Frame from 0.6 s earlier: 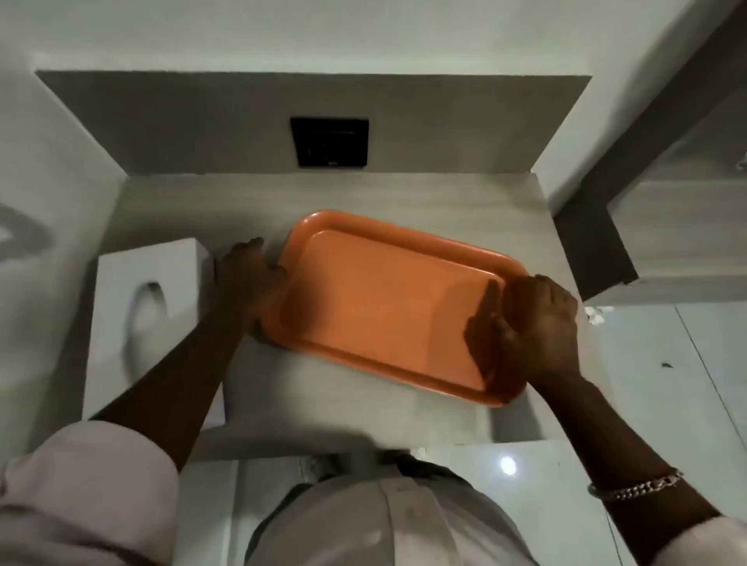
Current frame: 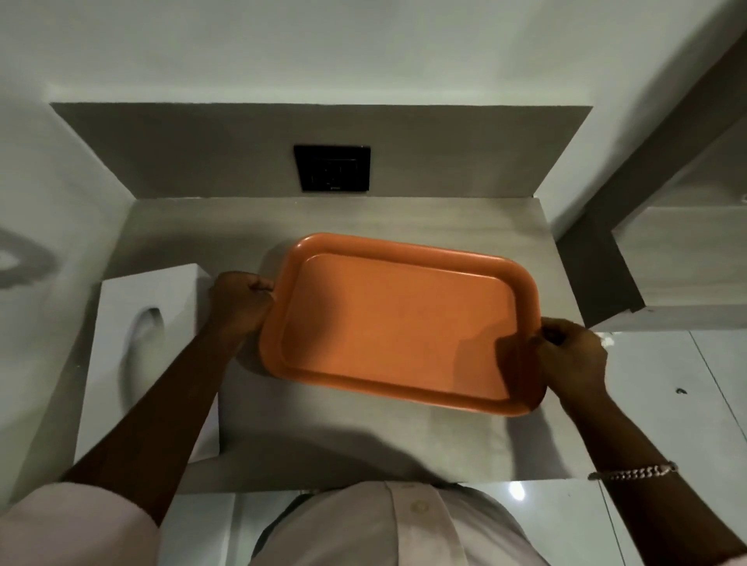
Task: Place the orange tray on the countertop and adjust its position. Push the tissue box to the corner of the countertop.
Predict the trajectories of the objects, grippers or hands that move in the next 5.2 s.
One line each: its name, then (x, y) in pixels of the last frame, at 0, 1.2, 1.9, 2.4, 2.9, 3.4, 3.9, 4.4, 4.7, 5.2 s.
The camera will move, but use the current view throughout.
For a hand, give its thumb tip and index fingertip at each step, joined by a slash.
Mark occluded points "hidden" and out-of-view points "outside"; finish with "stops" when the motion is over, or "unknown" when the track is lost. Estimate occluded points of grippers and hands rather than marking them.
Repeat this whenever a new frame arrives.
orange plastic tray: (402, 324) (398, 292) (396, 262) (395, 250) (403, 244) stops
white tissue box: (145, 359) (145, 359) (145, 359) (145, 359) (145, 359) (145, 365) (115, 332) (113, 319) (101, 321) (104, 287)
left hand: (270, 296)/(271, 287) (382, 400)/(364, 342) (374, 357)/(357, 307) (363, 342)/(347, 293) (263, 354)/(212, 310) (213, 377)/(118, 343) (177, 355)/(84, 311) (160, 340)/(75, 306) (172, 409)/(119, 370) (181, 388)/(118, 337)
right hand: (534, 340)/(526, 326) (410, 383)/(424, 330) (401, 352)/(420, 304) (398, 336)/(417, 288) (307, 376)/(306, 316) (248, 409)/(227, 349) (245, 413)/(232, 358) (241, 409)/(224, 351) (171, 381)/(126, 319) (171, 351)/(121, 296)

